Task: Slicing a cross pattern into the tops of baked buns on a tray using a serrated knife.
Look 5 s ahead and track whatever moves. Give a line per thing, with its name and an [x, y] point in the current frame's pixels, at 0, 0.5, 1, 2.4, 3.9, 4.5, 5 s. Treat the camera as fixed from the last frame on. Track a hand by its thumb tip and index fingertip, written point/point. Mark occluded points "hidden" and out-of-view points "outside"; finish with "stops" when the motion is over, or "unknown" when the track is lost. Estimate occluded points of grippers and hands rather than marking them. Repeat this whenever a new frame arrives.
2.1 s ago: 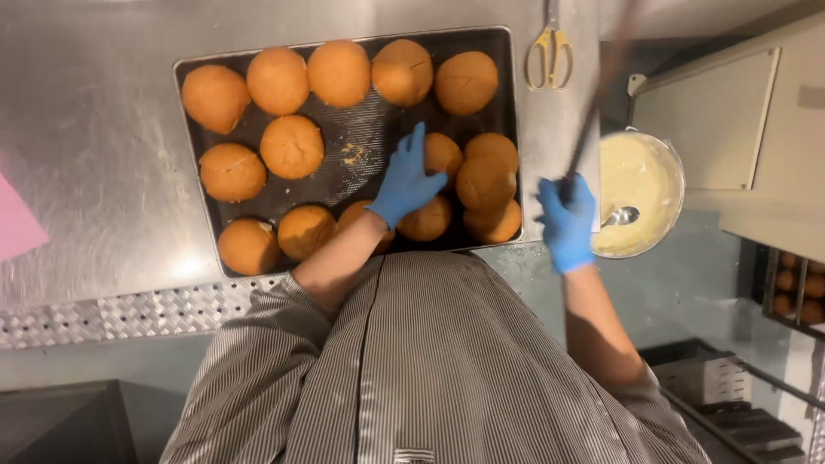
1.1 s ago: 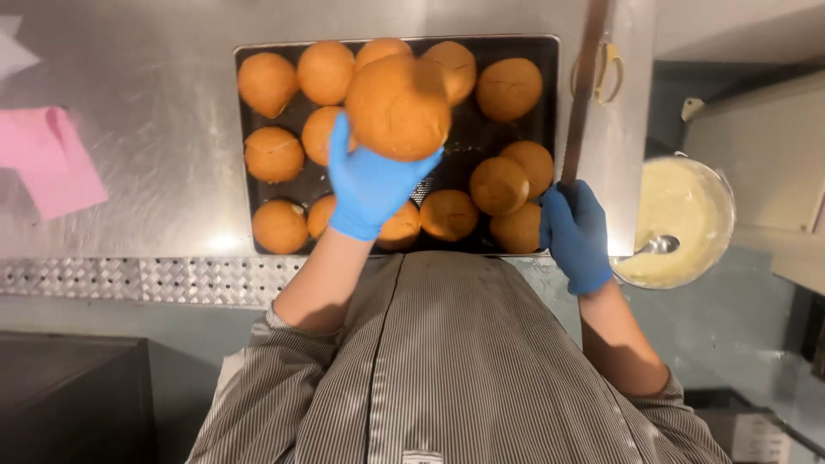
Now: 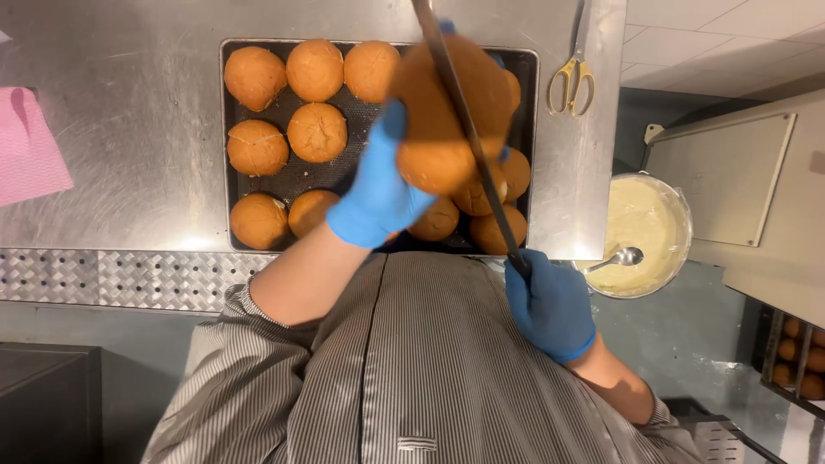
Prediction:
long serrated knife: [467, 126] [458, 119] [428, 134] [455, 131] [480, 102] [561, 131] [538, 155]
round golden bun: [450, 116] [469, 148] [436, 146] [469, 157] [503, 113] [388, 142] [372, 134]
left hand: [393, 107]/[443, 80] [419, 148]/[469, 132] [378, 104]/[450, 86] [375, 138]/[461, 137] [473, 129]/[447, 68] [371, 131]/[361, 112] [418, 178]/[431, 141]
right hand: [509, 266]/[515, 253] [491, 246]/[497, 236] [514, 255]/[517, 244] [519, 257]/[525, 245] [507, 227]/[513, 219] [521, 201]/[534, 203] [498, 188]/[522, 191]

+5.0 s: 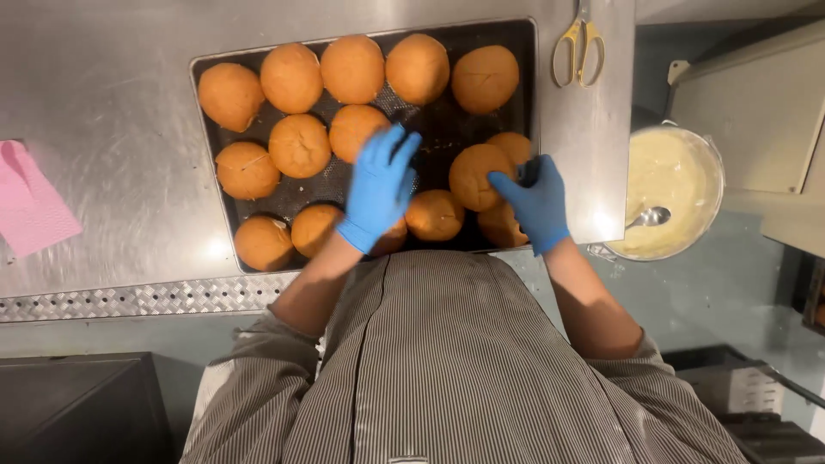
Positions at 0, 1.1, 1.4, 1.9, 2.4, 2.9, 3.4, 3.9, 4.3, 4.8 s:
long serrated knife: [532, 135] [468, 124] [440, 137] [443, 128] [448, 139] [466, 138] [463, 134] [455, 126] [428, 161] [464, 133]
round golden bun: [480, 177] [440, 171] [423, 158] [449, 186] [443, 183] [425, 168] [452, 184] [451, 164] [410, 182] [435, 155]
left hand: [409, 175]/[414, 136] [393, 179]/[457, 139] [378, 168]/[428, 128] [408, 196]/[467, 150] [376, 186]/[443, 148] [363, 138]/[438, 115] [407, 167]/[464, 136] [400, 137]/[451, 128] [351, 127]/[437, 102] [383, 130]/[441, 111]
right hand: [493, 176]/[520, 175] [502, 259]/[508, 252] [498, 277]/[502, 264] [485, 262]/[494, 253] [506, 271]/[497, 277] [509, 268]/[518, 263] [504, 265]/[514, 262] [499, 257]/[509, 252] [520, 264]/[531, 255] [505, 263]/[511, 254]

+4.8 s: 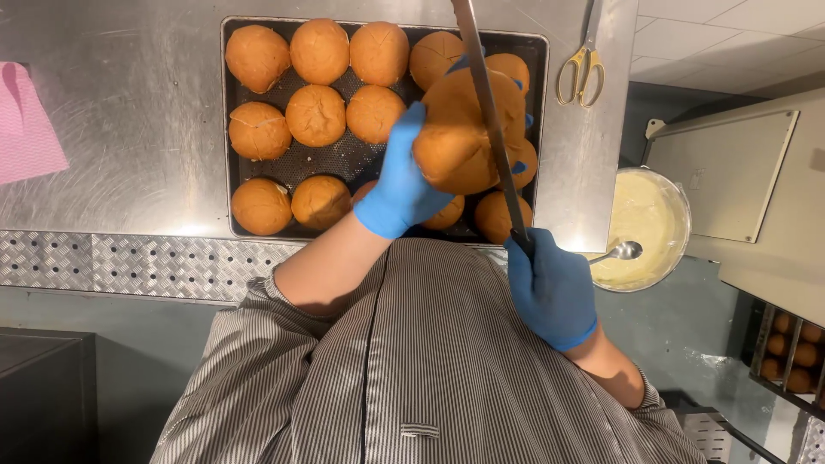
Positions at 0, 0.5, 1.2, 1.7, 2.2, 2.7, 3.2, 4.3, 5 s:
long serrated knife: [491, 122] [475, 121] [460, 106] [474, 113] [575, 99] [619, 114] [515, 120] [461, 115] [511, 127]
round golden bun: [469, 131] [473, 140] [470, 141] [457, 107] [425, 119] stops
round golden bun: [522, 162] [522, 162] [522, 162] [522, 162] [522, 162] [510, 145] [434, 138] [459, 146] [455, 135]
left hand: [417, 107]/[473, 98] [420, 127]/[466, 117] [419, 130]/[472, 111] [421, 99]/[433, 77] [484, 190]/[483, 146] [502, 160]/[499, 108] [382, 136]/[452, 97] [424, 160]/[479, 128] [414, 105]/[477, 98]
right hand: [513, 248]/[519, 241] [496, 241]/[503, 235] [492, 252]/[499, 246] [512, 228]/[507, 240] [538, 175]/[538, 174] [558, 173]/[547, 161] [516, 239]/[514, 227] [497, 246]/[507, 242] [535, 252]/[544, 249]

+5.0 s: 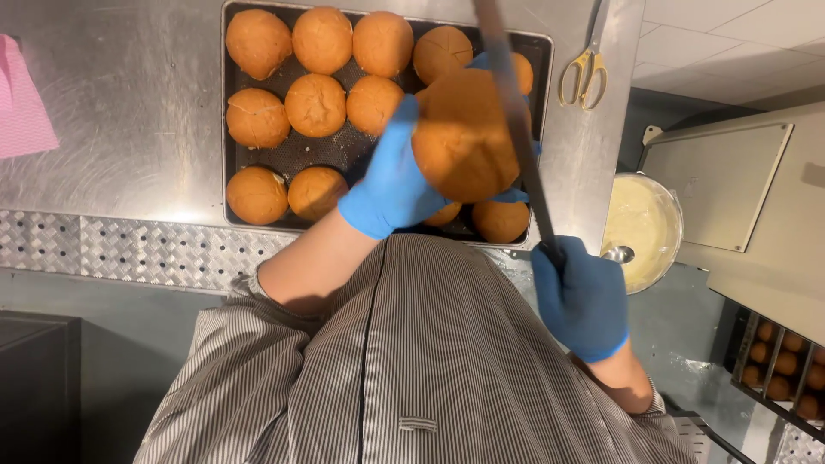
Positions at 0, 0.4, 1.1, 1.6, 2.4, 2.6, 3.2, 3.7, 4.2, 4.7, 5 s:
long serrated knife: [518, 129] [502, 127] [494, 118] [548, 138] [532, 122] [515, 127] [511, 103] [541, 147] [588, 132] [574, 102] [555, 103]
round golden bun: [469, 135] [488, 141] [508, 162] [466, 117] [524, 144] [511, 122] [517, 130] [512, 124] [501, 140] stops
round golden bun: [258, 119] [258, 119] [258, 119] [258, 119] [258, 119] [258, 119] [258, 119] [258, 119] [258, 119] [256, 128] [251, 103]
left hand: [424, 103]/[487, 99] [435, 134]/[482, 123] [451, 156]/[511, 146] [404, 114]/[458, 103] [470, 132]/[523, 114] [453, 110]/[507, 106] [478, 136]/[506, 117] [492, 112]/[493, 106] [420, 147]/[414, 128] [275, 161]/[250, 146] [275, 122]/[232, 83]
right hand: [537, 255]/[545, 252] [522, 249]/[532, 252] [513, 242]/[523, 240] [555, 259]/[556, 254] [521, 244]/[532, 245] [521, 254]/[528, 251] [515, 224]/[525, 224] [547, 220]/[543, 230] [573, 218]/[565, 229] [563, 197]/[554, 209] [553, 192]/[546, 205]

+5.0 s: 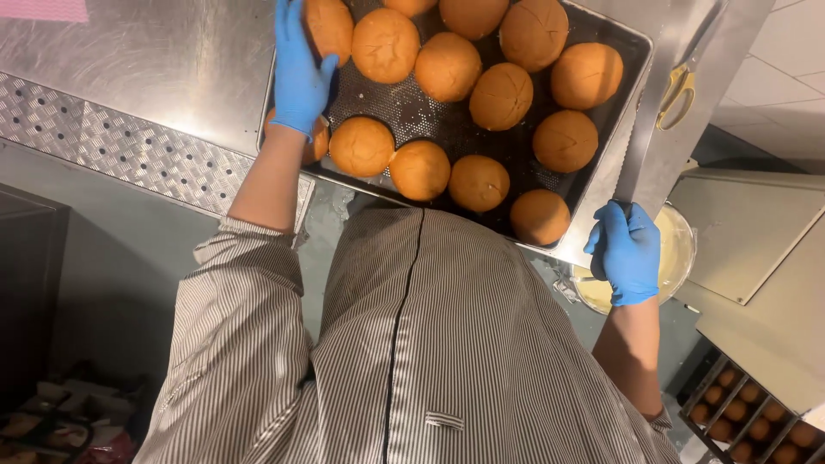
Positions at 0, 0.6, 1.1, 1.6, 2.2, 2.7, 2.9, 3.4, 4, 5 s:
long serrated knife: [644, 113] [633, 104] [644, 112] [567, 105] [590, 105] [580, 97] [569, 99] [536, 122] [595, 124] [546, 105]
round golden bun: [309, 138] [298, 133] [286, 76] [573, 110] [605, 150] [604, 152] [610, 145] [577, 132] [603, 151] [576, 125]
left hand: [331, 56]/outside [311, 142]/[283, 109] [215, 82]/[284, 35] [499, 68]/[568, 69] [547, 132]/[588, 126] [551, 131]/[596, 125] [545, 109]/[606, 89] [511, 73]/[585, 81] [545, 127]/[605, 107] [510, 92]/[578, 85]
right hand: [611, 205]/[598, 217] [599, 205]/[590, 213] [602, 215]/[587, 220] [565, 240]/[579, 228] [571, 246]/[577, 244] [561, 235]/[571, 237] [558, 239]/[568, 237] [578, 261]/[585, 260] [588, 252]/[596, 254] [552, 245]/[561, 244]

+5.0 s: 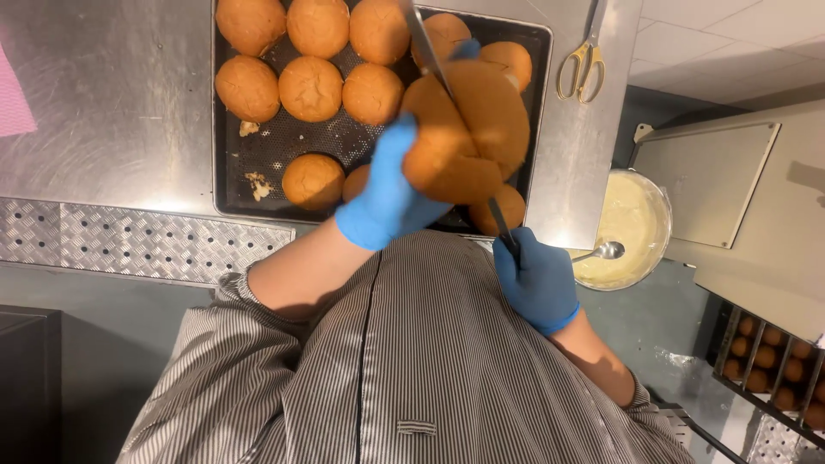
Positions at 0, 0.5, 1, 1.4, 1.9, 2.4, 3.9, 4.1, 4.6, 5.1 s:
long serrated knife: [460, 116] [559, 135] [499, 123] [486, 128] [467, 107] [441, 111] [548, 94] [551, 91] [591, 85] [484, 112]
round golden bun: [464, 131] [459, 122] [483, 110] [468, 91] [470, 124] [438, 111] [244, 159] stops
round golden bun: [313, 182] [313, 182] [313, 182] [313, 182] [313, 182] [313, 182] [324, 152] [384, 166] [482, 129] [469, 123]
left hand: [405, 115]/[471, 95] [392, 96]/[466, 87] [431, 97]/[489, 88] [416, 82]/[476, 74] [420, 108]/[480, 95] [400, 117]/[416, 77] [332, 188]/[323, 124] [385, 209]/[381, 120] [425, 112]/[488, 97] [426, 148]/[423, 156]
right hand: [498, 242]/[507, 239] [553, 259]/[552, 250] [509, 249]/[517, 244] [509, 249]/[519, 247] [493, 247]/[499, 241] [486, 229]/[497, 224] [549, 208]/[548, 209] [515, 179]/[509, 181] [550, 144]/[538, 137] [507, 226]/[513, 224]

